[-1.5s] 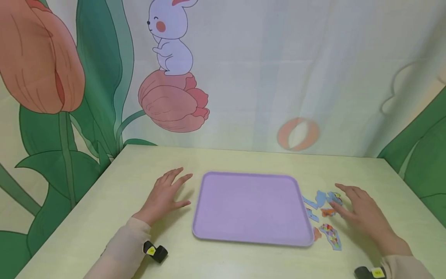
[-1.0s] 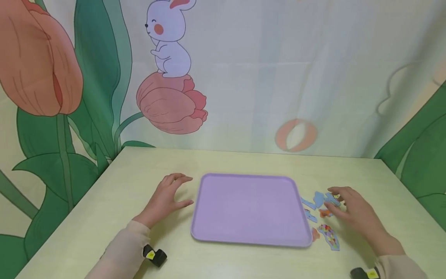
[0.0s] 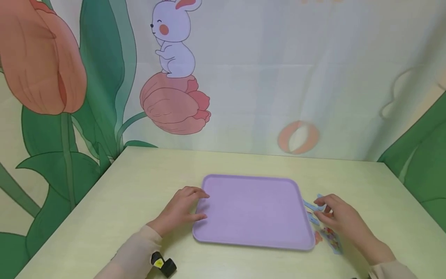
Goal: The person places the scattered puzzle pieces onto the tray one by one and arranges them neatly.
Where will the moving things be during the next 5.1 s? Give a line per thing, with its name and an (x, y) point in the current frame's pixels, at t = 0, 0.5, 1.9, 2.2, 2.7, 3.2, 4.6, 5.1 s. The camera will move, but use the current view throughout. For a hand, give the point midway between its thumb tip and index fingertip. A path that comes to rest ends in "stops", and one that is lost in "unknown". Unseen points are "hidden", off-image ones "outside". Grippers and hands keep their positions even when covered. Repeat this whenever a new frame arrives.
small light blue puzzle piece: (313, 219) (313, 219) (313, 219) (313, 217) (318, 211) (312, 203) (247, 194) (236, 198)
right hand: (308, 204) (307, 208) (307, 214) (308, 214) (312, 208) (306, 199) (248, 191) (236, 195)

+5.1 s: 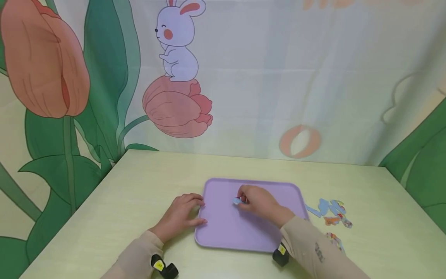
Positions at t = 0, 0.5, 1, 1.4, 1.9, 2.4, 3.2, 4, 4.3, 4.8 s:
right hand: (239, 198) (236, 201) (239, 198) (248, 194) (266, 188) (283, 190) (308, 206) (320, 223) (324, 231) (325, 234)

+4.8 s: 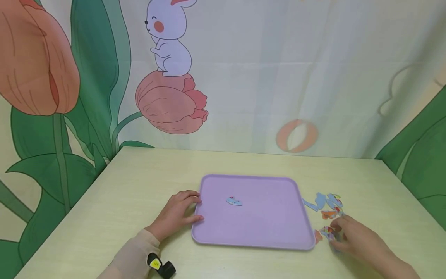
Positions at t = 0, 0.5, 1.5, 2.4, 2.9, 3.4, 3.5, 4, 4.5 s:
multicolored patterned puzzle piece: (330, 235) (330, 234) (333, 227) (309, 202) (285, 197) (264, 195) (262, 195) (251, 195) (247, 198)
right hand: (322, 229) (322, 229) (326, 223) (303, 201) (281, 196) (263, 193) (261, 192) (250, 192) (248, 195)

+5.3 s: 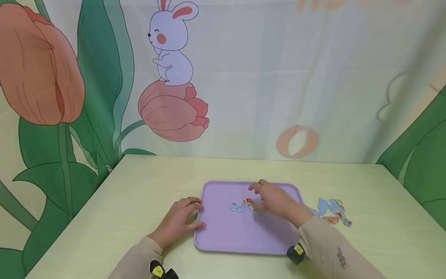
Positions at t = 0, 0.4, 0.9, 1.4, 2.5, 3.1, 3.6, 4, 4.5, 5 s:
right hand: (250, 193) (255, 188) (267, 184) (284, 193) (310, 218) (310, 235) (311, 237) (313, 237) stops

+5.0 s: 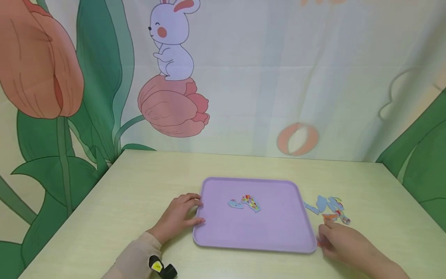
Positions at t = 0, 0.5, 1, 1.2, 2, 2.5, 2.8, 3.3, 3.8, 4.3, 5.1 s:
orange puzzle piece: (322, 241) (325, 234) (318, 217) (310, 210) (278, 203) (267, 201) (265, 202) stops
right hand: (315, 236) (318, 228) (315, 213) (308, 208) (278, 198) (266, 196) (264, 199) (262, 198) (270, 192) (282, 188) (306, 196)

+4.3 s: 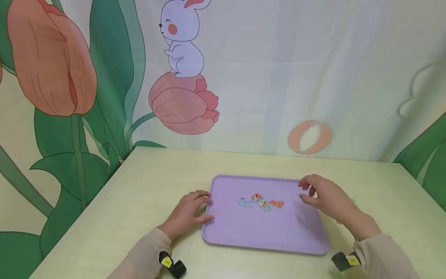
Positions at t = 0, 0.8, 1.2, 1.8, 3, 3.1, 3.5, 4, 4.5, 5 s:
right hand: (294, 188) (318, 197) (326, 202) (330, 211) (335, 215) (335, 215) (336, 215) (336, 215) (337, 214) (333, 209)

